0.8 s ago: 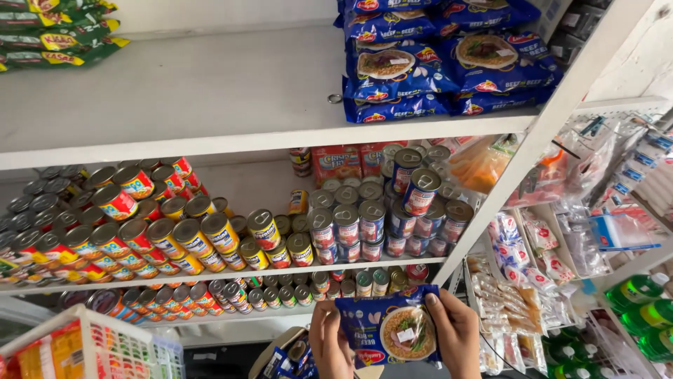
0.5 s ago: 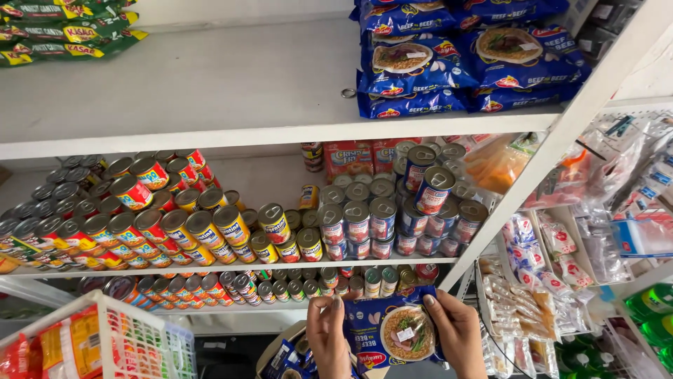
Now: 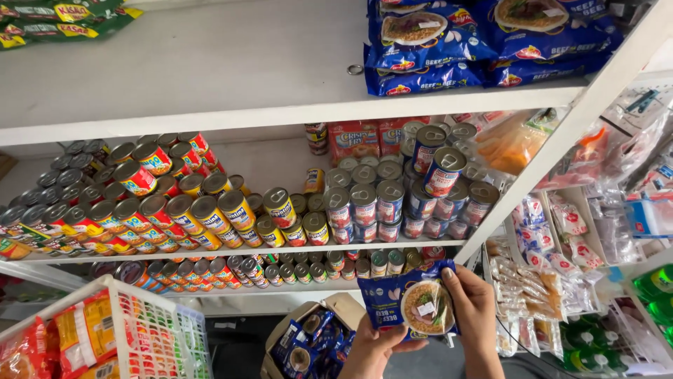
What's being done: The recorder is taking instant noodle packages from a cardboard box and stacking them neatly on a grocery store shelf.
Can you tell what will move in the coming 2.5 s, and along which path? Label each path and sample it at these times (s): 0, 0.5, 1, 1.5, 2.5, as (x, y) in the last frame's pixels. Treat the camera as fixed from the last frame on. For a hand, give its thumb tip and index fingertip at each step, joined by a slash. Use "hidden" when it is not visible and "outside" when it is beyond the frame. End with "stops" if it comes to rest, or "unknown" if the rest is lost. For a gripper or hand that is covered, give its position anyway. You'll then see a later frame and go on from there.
blue beef instant noodle packet: (409, 303) (410, 261) (456, 215) outside outside
left hand: (397, 324)/(399, 300) (377, 278)/(386, 273) (405, 213)/(427, 221) outside outside
right hand: (448, 274)/(439, 269) (455, 305)/(478, 265) (492, 256)/(482, 227) outside outside

